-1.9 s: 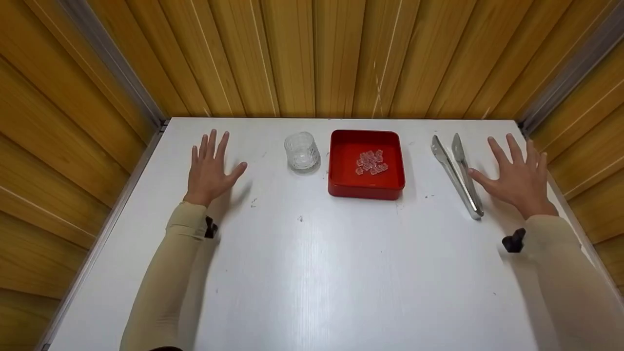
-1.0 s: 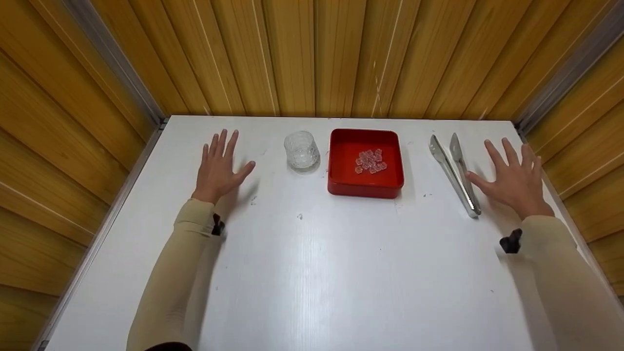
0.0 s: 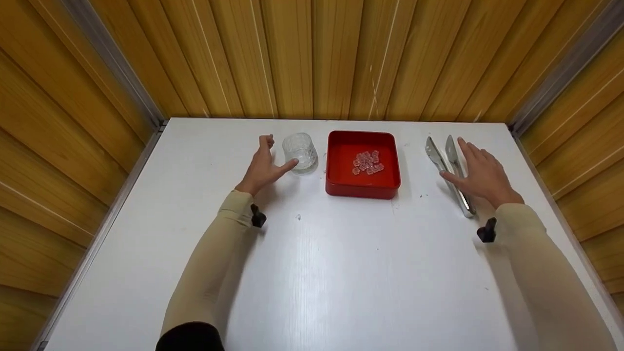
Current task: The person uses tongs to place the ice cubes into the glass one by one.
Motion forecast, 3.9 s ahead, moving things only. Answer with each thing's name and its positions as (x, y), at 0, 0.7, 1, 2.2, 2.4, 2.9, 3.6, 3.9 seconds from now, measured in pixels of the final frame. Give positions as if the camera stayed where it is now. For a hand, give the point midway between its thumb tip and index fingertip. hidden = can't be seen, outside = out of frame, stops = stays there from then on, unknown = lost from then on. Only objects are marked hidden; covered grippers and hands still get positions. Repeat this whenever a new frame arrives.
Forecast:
clear textured glass: (299, 152) (299, 152) (301, 153) (300, 157) (300, 160) (298, 167) (299, 184) (304, 192)
metal tongs: (452, 175) (452, 175) (452, 175) (452, 174) (452, 174) (457, 161) (466, 147) (466, 139)
left hand: (291, 152) (299, 144) (301, 145) (304, 153) (302, 156) (302, 163) (305, 181) (310, 191)
right hand: (455, 159) (446, 160) (444, 160) (450, 164) (451, 163) (461, 163) (467, 150) (462, 144)

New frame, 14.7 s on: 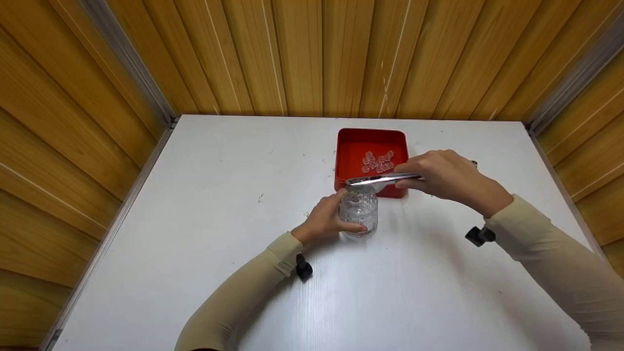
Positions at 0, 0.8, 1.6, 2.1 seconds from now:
metal tongs: (405, 176) (404, 177) (405, 161) (405, 148)
right hand: (402, 190) (402, 189) (403, 173) (403, 158)

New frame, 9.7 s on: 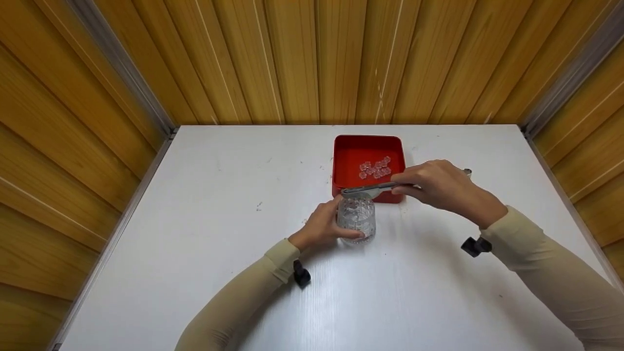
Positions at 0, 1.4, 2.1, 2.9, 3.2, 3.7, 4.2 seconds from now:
metal tongs: (400, 185) (399, 188) (401, 183) (407, 170) (410, 163) (411, 153) (412, 143)
right hand: (401, 196) (396, 196) (399, 192) (405, 177) (408, 170) (409, 162) (409, 154)

